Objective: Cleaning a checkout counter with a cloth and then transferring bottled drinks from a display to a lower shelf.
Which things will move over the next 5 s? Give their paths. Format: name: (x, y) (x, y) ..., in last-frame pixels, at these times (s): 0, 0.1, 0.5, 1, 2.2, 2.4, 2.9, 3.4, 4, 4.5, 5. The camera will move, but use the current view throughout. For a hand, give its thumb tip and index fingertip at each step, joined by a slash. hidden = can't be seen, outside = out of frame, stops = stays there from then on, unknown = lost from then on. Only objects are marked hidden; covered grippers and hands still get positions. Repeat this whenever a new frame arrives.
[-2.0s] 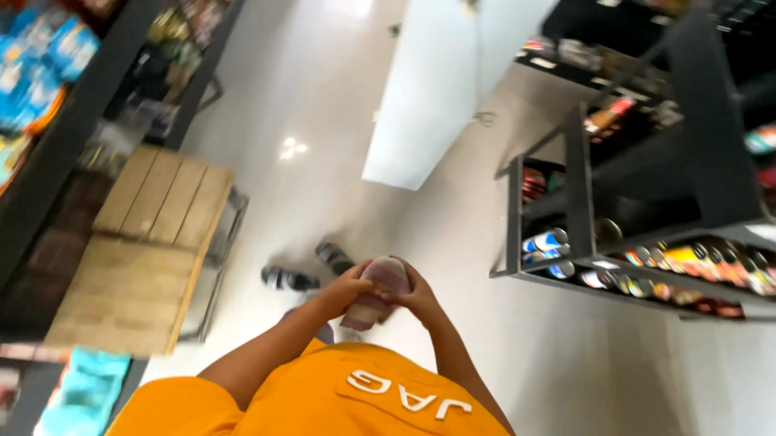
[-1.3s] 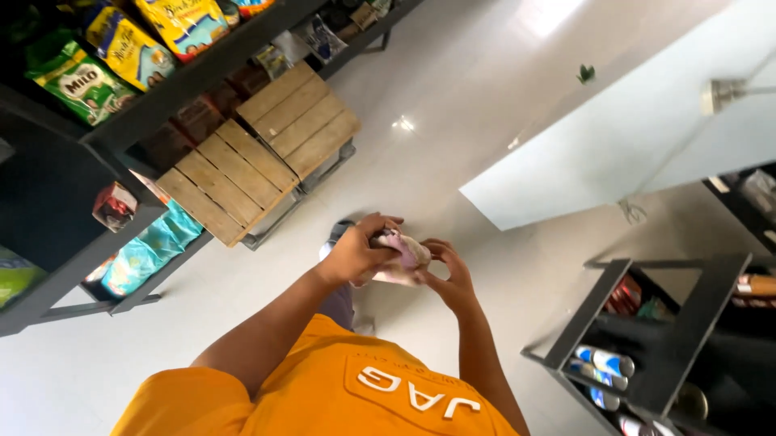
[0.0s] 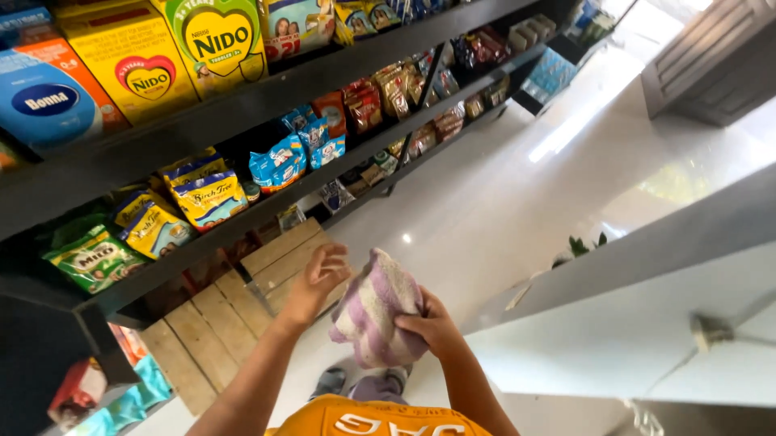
purple and white striped cloth: (378, 312) (403, 306) (442, 288) (456, 229) (629, 70) (639, 51) (685, 19) (729, 7) outside outside outside
left hand: (353, 275)/(348, 251) (383, 284)/(390, 256) (455, 287)/(432, 265) (456, 225)/(443, 215) (628, 59)/(629, 59) (637, 43)/(634, 39) (690, 6)/(692, 6) outside outside outside outside
right hand: (397, 323)/(398, 292) (418, 316)/(413, 280) (454, 287)/(442, 260) (471, 228)/(469, 208) (649, 70)/(647, 67) (649, 45)/(644, 44) (684, 16)/(683, 18) (727, 4)/outside outside outside outside

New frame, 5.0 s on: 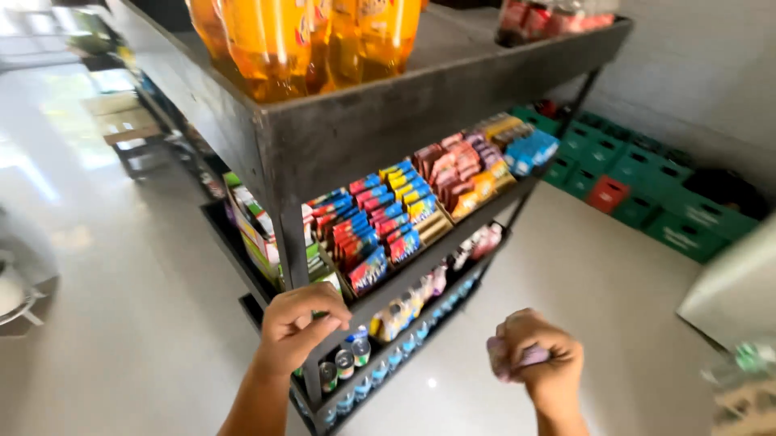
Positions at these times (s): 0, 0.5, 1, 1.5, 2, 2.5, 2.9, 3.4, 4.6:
purple and white striped cloth: (514, 355) (516, 65) (450, 82) (448, 91) (445, 80) (391, 294) outside outside (5, 193)
pair of amber drink bottles: (252, 42) (252, 42) (253, 44) (224, 51) (47, 110) (138, 403) outside outside outside
left hand: (340, 320)/(346, 317) (287, 116)/(159, 16) (321, 85)/outside (284, 71)/outside (251, 150)/(97, 37) outside/(72, 389) outside outside outside
right hand: (518, 372)/(517, 361) (528, 12)/(503, 54) (408, 73)/(404, 16) (406, 88)/(412, 64) (412, 57)/(418, 20) (394, 322)/(378, 298) outside outside/(85, 416) outside/(9, 181)

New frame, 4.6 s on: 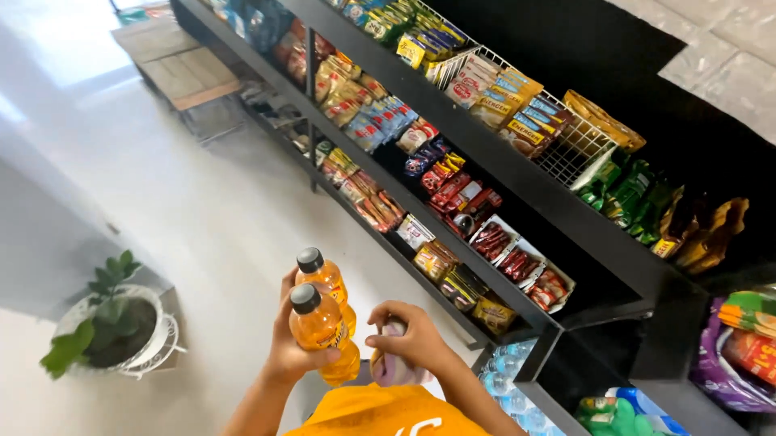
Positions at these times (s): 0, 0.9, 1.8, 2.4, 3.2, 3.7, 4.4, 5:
purple and white striped cloth: (394, 358) (182, 78) (221, 138) (215, 122) (202, 94) (169, 40) (177, 2) (236, 107)
pair of amber drink bottles: (323, 319) (106, 85) (99, 11) (177, 48) (203, 73) stops
left hand: (337, 355)/(327, 292) (123, 72)/(63, 45) (111, 7)/(96, 3) (183, 48)/(176, 36) (188, 57)/(189, 45) (157, 20)/(167, 15) (177, 3)/(194, 2) (234, 96)/(255, 102)
right hand: (372, 344)/(374, 328) (161, 67)/(164, 72) (237, 127)/(228, 130) (216, 110)/(226, 119) (201, 86)/(220, 83) (186, 31)/(186, 38) (170, 0)/(188, 5) (229, 122)/(246, 124)

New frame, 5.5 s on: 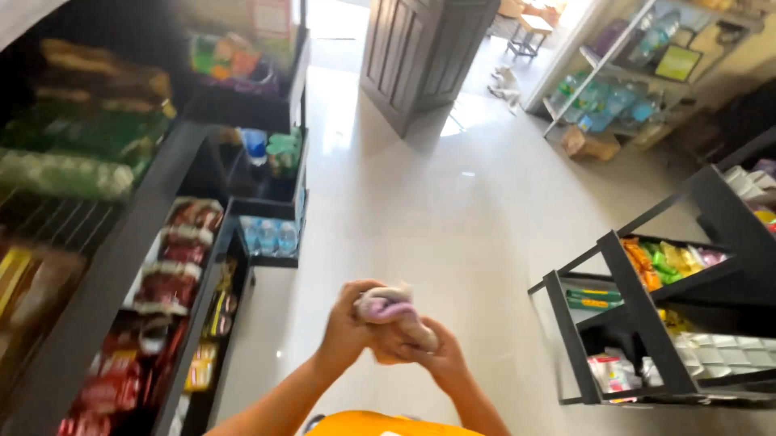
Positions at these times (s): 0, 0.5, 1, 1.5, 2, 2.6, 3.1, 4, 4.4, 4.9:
purple and white striped cloth: (393, 321) (425, 160) (382, 61) (354, 22) outside outside outside outside outside outside
left hand: (384, 332)/(382, 292) (419, 151)/(416, 134) (389, 56)/(374, 34) (356, 14)/(348, 4) (331, 5)/(316, 1) outside outside outside outside outside
right hand: (410, 355)/(411, 324) (440, 178)/(437, 170) (385, 71)/(375, 63) (358, 26)/(349, 14) outside outside outside outside outside outside

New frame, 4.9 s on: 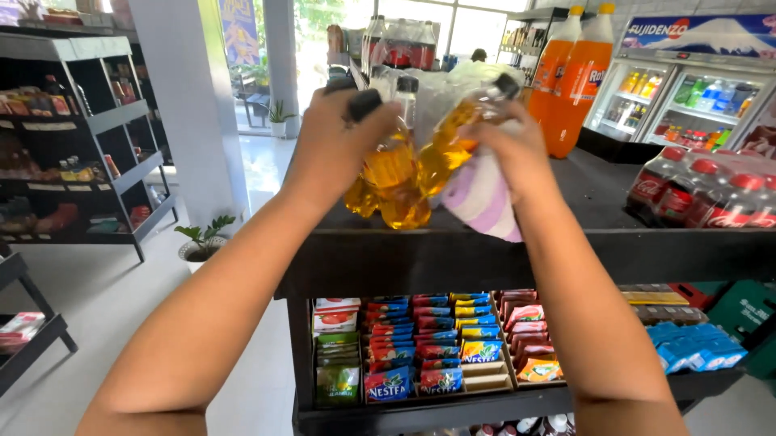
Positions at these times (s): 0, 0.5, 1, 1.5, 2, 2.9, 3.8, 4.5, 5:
purple and white striped cloth: (483, 194) (590, 325) outside outside outside (248, 238) (295, 152) (298, 134) (312, 156)
pair of amber drink bottles: (382, 167) (229, 285) outside outside outside (180, 230) (273, 142) (284, 120) (311, 135)
single amber drink bottle: (461, 136) (549, 269) outside outside outside (240, 218) (292, 141) (300, 126) (321, 150)
left hand: (395, 107)/(379, 126) (79, 196)/(187, 203) outside outside outside (190, 234)/(190, 229) (280, 145)/(279, 143) (290, 124)/(289, 123) (312, 141)/(315, 140)
right hand: (458, 135)/(475, 110) (582, 265)/(565, 191) outside outside outside/(122, 434) (243, 232)/(250, 220) (290, 152)/(295, 145) (297, 133)/(304, 131) (315, 154)/(325, 155)

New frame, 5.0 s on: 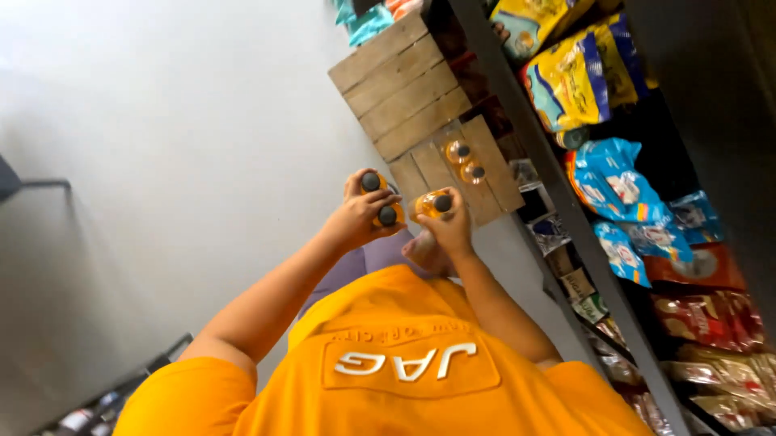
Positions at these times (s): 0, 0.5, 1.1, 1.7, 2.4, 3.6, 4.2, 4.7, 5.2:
purple and white striped cloth: (426, 252) (395, 150) (408, 118) (404, 131) (412, 133) hidden hidden hidden hidden
pair of amber drink bottles: (380, 201) (401, 80) (424, 54) (422, 55) (422, 55) hidden hidden hidden hidden
single amber drink bottle: (434, 205) (423, 116) (441, 84) (441, 84) (441, 84) hidden hidden hidden hidden
left hand: (405, 225)/(400, 196) (401, 117)/(409, 95) (419, 88)/(435, 72) (414, 93)/(439, 70) (409, 127)/(438, 102) outside outside outside outside
right hand: (415, 218)/(441, 188) (408, 125)/(435, 118) (418, 94)/(454, 89) (426, 107)/(450, 112) (429, 150)/(428, 154) outside outside outside outside

